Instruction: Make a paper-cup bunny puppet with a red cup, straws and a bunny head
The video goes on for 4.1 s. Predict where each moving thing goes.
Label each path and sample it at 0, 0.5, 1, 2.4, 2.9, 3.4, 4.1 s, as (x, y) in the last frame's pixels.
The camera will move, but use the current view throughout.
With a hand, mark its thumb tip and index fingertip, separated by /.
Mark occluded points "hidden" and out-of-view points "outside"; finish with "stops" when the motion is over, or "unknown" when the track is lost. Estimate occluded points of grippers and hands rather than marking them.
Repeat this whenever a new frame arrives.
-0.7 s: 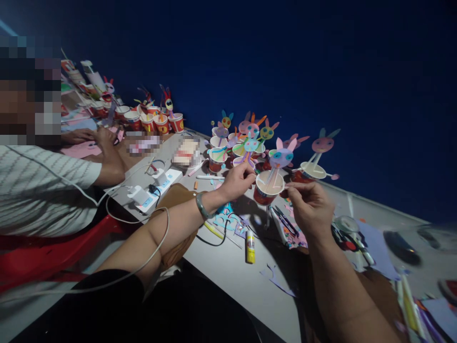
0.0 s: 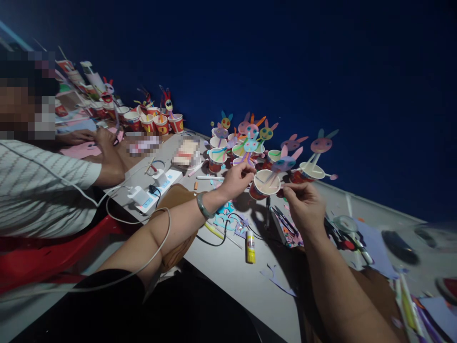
red paper-cup bunny puppet: (265, 186) (271, 179) (269, 179) (272, 181) (282, 176) (296, 177) (292, 186)
left hand: (253, 174)/(255, 172) (253, 176)/(254, 172) (254, 177)/(254, 173) (254, 176)/(254, 173) (255, 174)/(255, 171) (273, 189)/(271, 172) (272, 201)/(287, 182)
right hand: (281, 186)/(285, 188) (287, 180)/(290, 182) (281, 178)/(288, 179) (282, 186)/(290, 181) (293, 176)/(299, 181) (313, 176)/(320, 185) (312, 185)/(317, 189)

